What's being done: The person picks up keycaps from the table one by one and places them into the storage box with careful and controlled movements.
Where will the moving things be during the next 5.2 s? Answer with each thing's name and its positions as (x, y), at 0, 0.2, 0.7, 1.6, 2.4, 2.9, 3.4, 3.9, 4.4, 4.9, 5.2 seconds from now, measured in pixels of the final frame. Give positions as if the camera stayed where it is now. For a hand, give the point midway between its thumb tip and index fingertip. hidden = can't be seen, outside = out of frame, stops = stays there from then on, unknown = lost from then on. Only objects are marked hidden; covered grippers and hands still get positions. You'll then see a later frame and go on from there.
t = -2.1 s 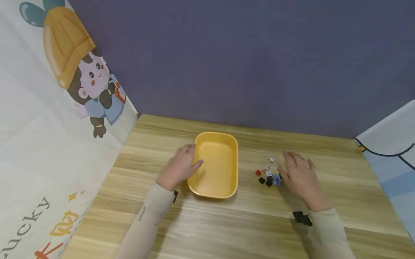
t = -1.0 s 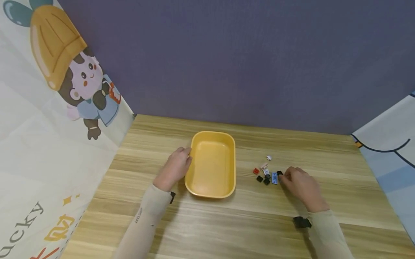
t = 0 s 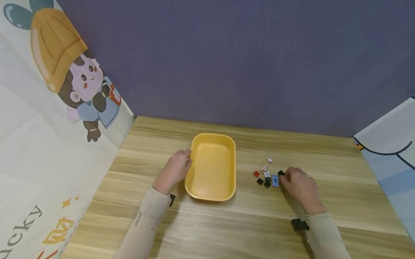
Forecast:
black square keycap: (281, 173) (278, 170) (250, 162) (226, 172) (217, 177) stops
gray round keycap: (285, 184) (285, 184) (285, 184) (285, 184) hidden hidden (285, 184) (285, 183) (285, 182) (264, 169) (243, 163)
right hand: (288, 178) (284, 174) (256, 166) (232, 169) (260, 170) (290, 183) (291, 187) (291, 186) (289, 185) (266, 172) (246, 165)

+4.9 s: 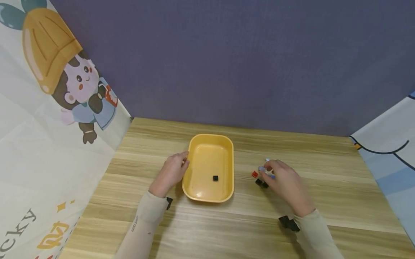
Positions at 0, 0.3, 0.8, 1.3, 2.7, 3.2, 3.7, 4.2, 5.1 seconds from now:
gray round keycap: (262, 169) (241, 163) (224, 175) (224, 180) stops
blue rectangular keycap: (273, 181) (273, 181) (273, 181) hidden (273, 180) (273, 181) (258, 170) (227, 159) (216, 167)
right hand: (264, 172) (244, 166) (229, 168) (240, 167) (277, 182) (277, 183) (261, 173) (229, 161) (214, 161)

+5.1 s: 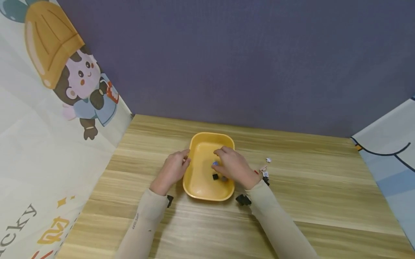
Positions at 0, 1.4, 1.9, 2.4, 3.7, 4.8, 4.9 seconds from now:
black square keycap: hidden hidden (266, 184) (266, 183) (230, 157) (208, 174) (208, 174)
right hand: (215, 160) (269, 180) (271, 188) (271, 187) (234, 160) (223, 163) (225, 162)

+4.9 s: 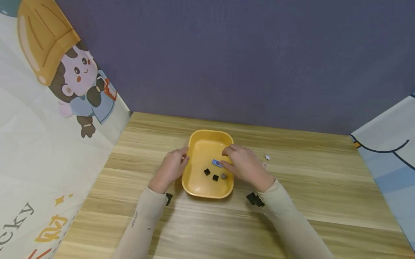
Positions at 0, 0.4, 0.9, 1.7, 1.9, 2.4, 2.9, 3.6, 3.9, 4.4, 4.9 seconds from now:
white square keycap: (264, 171) (264, 171) (264, 171) (264, 171) (264, 171) (264, 171) (261, 166) (236, 153) (222, 151) (216, 155) (198, 178)
right hand: (224, 160) (245, 159) (267, 164) (270, 174) (269, 173) (270, 174) (267, 169) (240, 155) (226, 154) (220, 158) (224, 158)

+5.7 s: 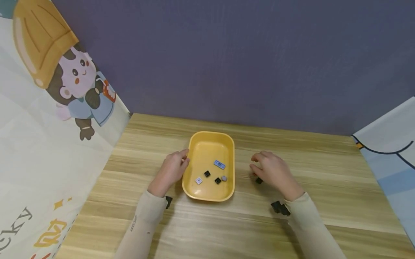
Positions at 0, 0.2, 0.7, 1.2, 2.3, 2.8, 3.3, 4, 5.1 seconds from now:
red square keycap: hidden hidden (255, 172) (255, 173) (255, 169) (250, 159) (232, 151) (214, 151) (206, 169)
right hand: (254, 165) (257, 169) (261, 177) (261, 177) (261, 174) (255, 163) (237, 153) (219, 154) (247, 155)

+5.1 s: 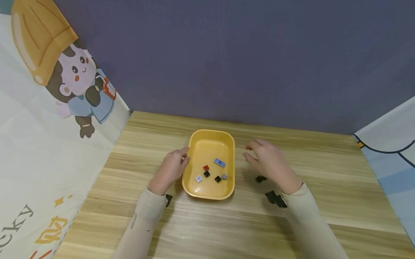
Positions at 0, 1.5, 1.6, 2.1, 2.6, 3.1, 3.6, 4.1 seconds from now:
black square keycap: (259, 179) (258, 179) (258, 179) (257, 177) (247, 163) (227, 158) (218, 167) (225, 171)
right hand: (247, 153) (263, 180) (262, 180) (261, 178) (252, 166) (231, 160) (222, 162) (246, 163)

